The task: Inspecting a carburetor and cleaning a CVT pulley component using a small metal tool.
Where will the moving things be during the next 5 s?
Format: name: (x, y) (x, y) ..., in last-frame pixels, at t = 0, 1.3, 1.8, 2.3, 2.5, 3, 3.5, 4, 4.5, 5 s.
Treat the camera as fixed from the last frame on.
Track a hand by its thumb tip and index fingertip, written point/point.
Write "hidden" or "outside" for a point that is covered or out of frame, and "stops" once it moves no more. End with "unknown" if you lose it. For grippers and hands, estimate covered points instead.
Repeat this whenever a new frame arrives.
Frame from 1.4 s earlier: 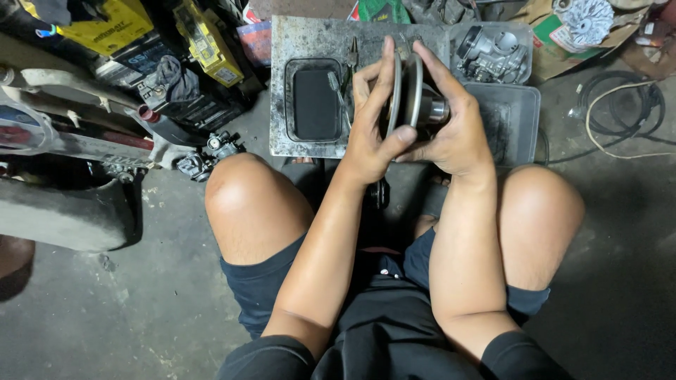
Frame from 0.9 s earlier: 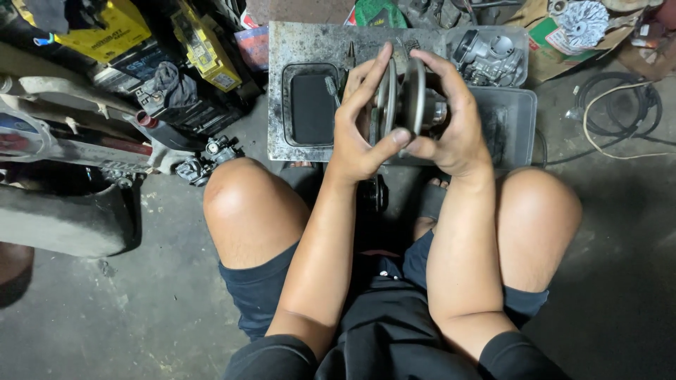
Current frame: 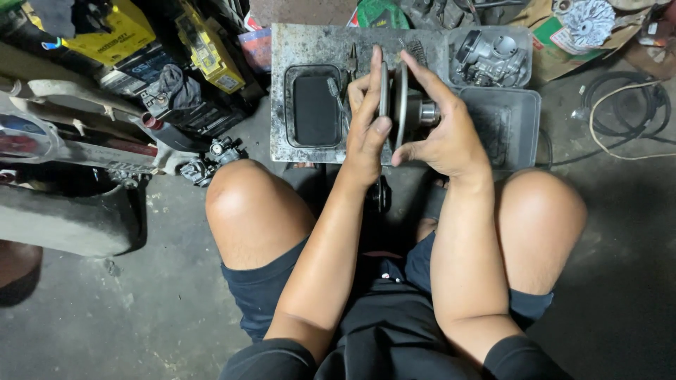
metal CVT pulley: (399, 108) (416, 108) (407, 106) (403, 101) (404, 102) (408, 105) (411, 108) (403, 109) (422, 111) (417, 120)
left hand: (387, 120)/(382, 61) (417, 153)/(402, 62) (370, 129)/(387, 58) (407, 125)/(392, 56) (406, 129)/(395, 53) (406, 134)/(398, 55) (409, 137)/(400, 64) (366, 121)/(393, 57) (365, 81)/(360, 88) (393, 90)/(394, 106)
right hand: (394, 164)/(404, 56) (419, 140)/(424, 60) (404, 163)/(419, 55) (393, 147)/(413, 54) (390, 147)/(414, 57) (403, 146)/(420, 57) (421, 140)/(421, 60) (419, 127)/(416, 57) (488, 109)/(440, 68) (481, 103)/(431, 73)

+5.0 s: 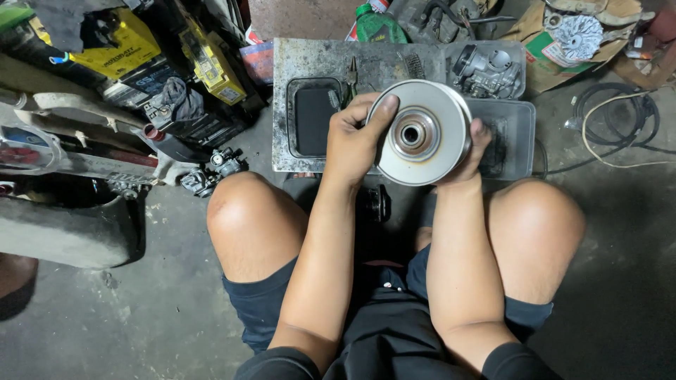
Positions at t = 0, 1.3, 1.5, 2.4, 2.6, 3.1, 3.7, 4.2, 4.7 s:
metal CVT pulley: (418, 132) (409, 144) (409, 142) (447, 100) (450, 97) (426, 112) (433, 93) (392, 94) (357, 100)
left hand: (395, 103)/(396, 119) (410, 114)/(397, 121) (389, 100)/(394, 122) (418, 137)/(425, 93) (416, 156)/(441, 131) (419, 135)/(423, 76) (375, 119)/(379, 90) (386, 136)/(386, 103) (320, 116)/(339, 85)
right hand: (480, 115)/(430, 86) (446, 127)/(408, 113) (453, 122)/(410, 104) (502, 110)/(466, 72) (507, 110)/(470, 71) (461, 119)/(427, 86) (475, 116)/(446, 64) (392, 138)/(409, 84) (339, 150)/(399, 94)

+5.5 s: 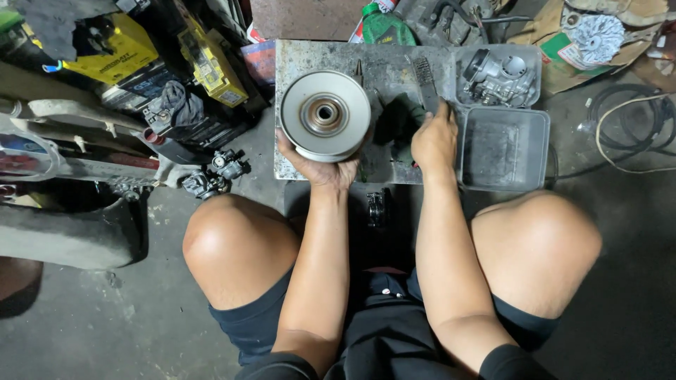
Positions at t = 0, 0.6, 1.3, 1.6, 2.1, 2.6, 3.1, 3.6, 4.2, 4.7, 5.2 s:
metal CVT pulley: (325, 116) (341, 126) (343, 123) (344, 124) (363, 129) (367, 131) (370, 131) (365, 132) (368, 131) (362, 128) (360, 127)
dark-handled wire brush: (427, 87) (424, 91) (363, 118) (382, 154) (393, 149) (401, 158) (411, 163) (414, 167) (401, 155) (396, 152) (392, 149)
left hand: (287, 127)/(316, 102) (276, 120)/(317, 93) (297, 118)/(323, 102) (299, 119)/(321, 104) (322, 114)/(351, 106) (327, 113)/(357, 108) (331, 115)/(357, 109) (323, 114)/(353, 109) (328, 116)/(355, 108) (321, 121)/(332, 94) (334, 134)/(322, 92)
right hand: (431, 115)/(439, 100) (442, 119)/(446, 105) (404, 131)/(385, 91) (395, 156)/(385, 126) (413, 155)/(406, 126) (414, 162)/(406, 132) (421, 167)/(412, 134) (420, 176)/(409, 145) (412, 164)/(406, 132) (413, 164)/(408, 136) (403, 159)/(402, 130)

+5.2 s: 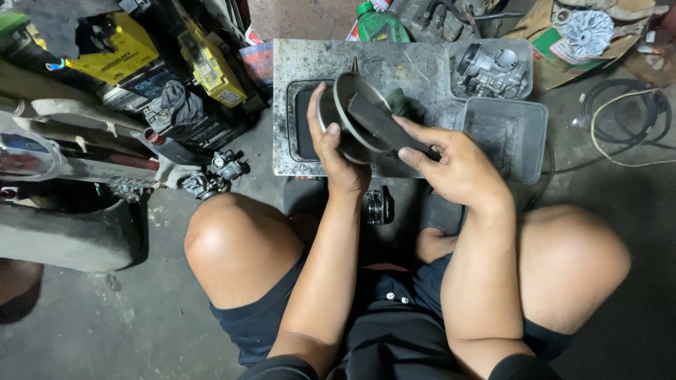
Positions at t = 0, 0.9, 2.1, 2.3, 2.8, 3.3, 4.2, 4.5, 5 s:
metal CVT pulley: (356, 117) (357, 122) (367, 132) (373, 135) (376, 133) (380, 136) (367, 127) (355, 124) (352, 125)
dark-handled wire brush: (386, 127) (377, 126) (429, 92) (424, 95) (438, 84) (429, 83) (394, 123) (413, 107) (398, 139)
left hand: (331, 124)/(318, 84) (327, 131)/(317, 88) (330, 138)/(346, 84) (336, 141)/(350, 85) (346, 131)/(361, 86) (352, 132)/(368, 90) (334, 115)/(347, 88) (314, 108)/(329, 91) (307, 112)/(331, 99)
right hand: (399, 148)/(398, 120) (389, 155)/(387, 124) (405, 138)/(415, 121) (405, 135)/(411, 128) (426, 116)/(436, 90) (415, 125)/(424, 100) (409, 155)/(399, 150) (405, 129)/(395, 112) (408, 158)/(403, 133)

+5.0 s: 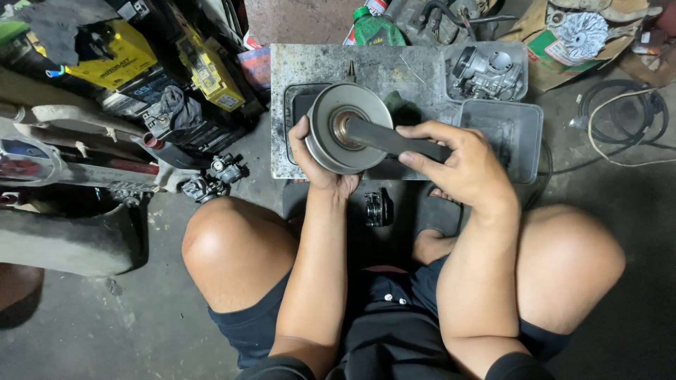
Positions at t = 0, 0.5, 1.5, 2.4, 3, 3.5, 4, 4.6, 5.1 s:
metal CVT pulley: (349, 128) (358, 132) (372, 133) (371, 132) (359, 130) (355, 128) (353, 128) (378, 139) (362, 126)
dark-handled wire brush: (393, 141) (404, 146) (405, 147) (398, 142) (404, 146) (387, 143) (402, 102) (404, 108) (391, 144)
left hand: (304, 116)/(327, 102) (316, 114)/(343, 106) (331, 117)/(362, 105) (328, 120)/(356, 107) (311, 126)/(332, 103) (314, 137)/(324, 89) (293, 123)/(329, 99) (331, 119)/(362, 106) (317, 126)/(336, 110)
right hand: (403, 160)/(399, 136) (411, 167)/(414, 144) (415, 161)/(415, 141) (414, 157)/(415, 138) (409, 166)/(413, 143) (407, 157)/(408, 135) (420, 128)/(422, 107) (415, 132)/(423, 111) (407, 163)/(414, 144)

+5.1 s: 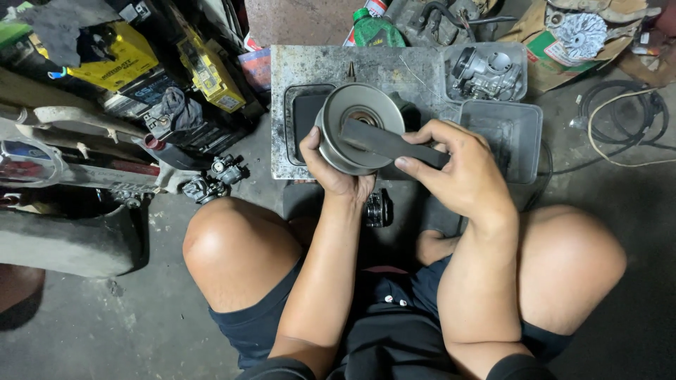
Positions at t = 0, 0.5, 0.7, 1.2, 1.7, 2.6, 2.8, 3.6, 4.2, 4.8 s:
metal CVT pulley: (360, 127) (352, 128) (353, 126) (351, 129) (352, 129) (347, 130) (342, 131) (350, 132) (356, 133) (358, 130)
dark-handled wire brush: (389, 144) (389, 147) (378, 137) (369, 137) (373, 142) (367, 138) (370, 145) (365, 137) (374, 127) (382, 122)
left hand: (315, 127)/(335, 111) (308, 127)/(327, 112) (304, 124)/(324, 102) (298, 124)/(320, 101) (298, 130)/(318, 102) (307, 145)/(308, 104) (301, 144)/(302, 104) (315, 147)/(314, 107) (324, 146)/(321, 104) (306, 128)/(327, 97)
right hand: (405, 163)/(412, 144) (409, 166)/(415, 150) (392, 155)/(401, 140) (381, 158)/(388, 140) (389, 164)/(394, 145) (380, 164)/(387, 148) (385, 171)/(391, 154) (374, 162)/(385, 150) (380, 155)/(392, 144) (394, 150)/(399, 129)

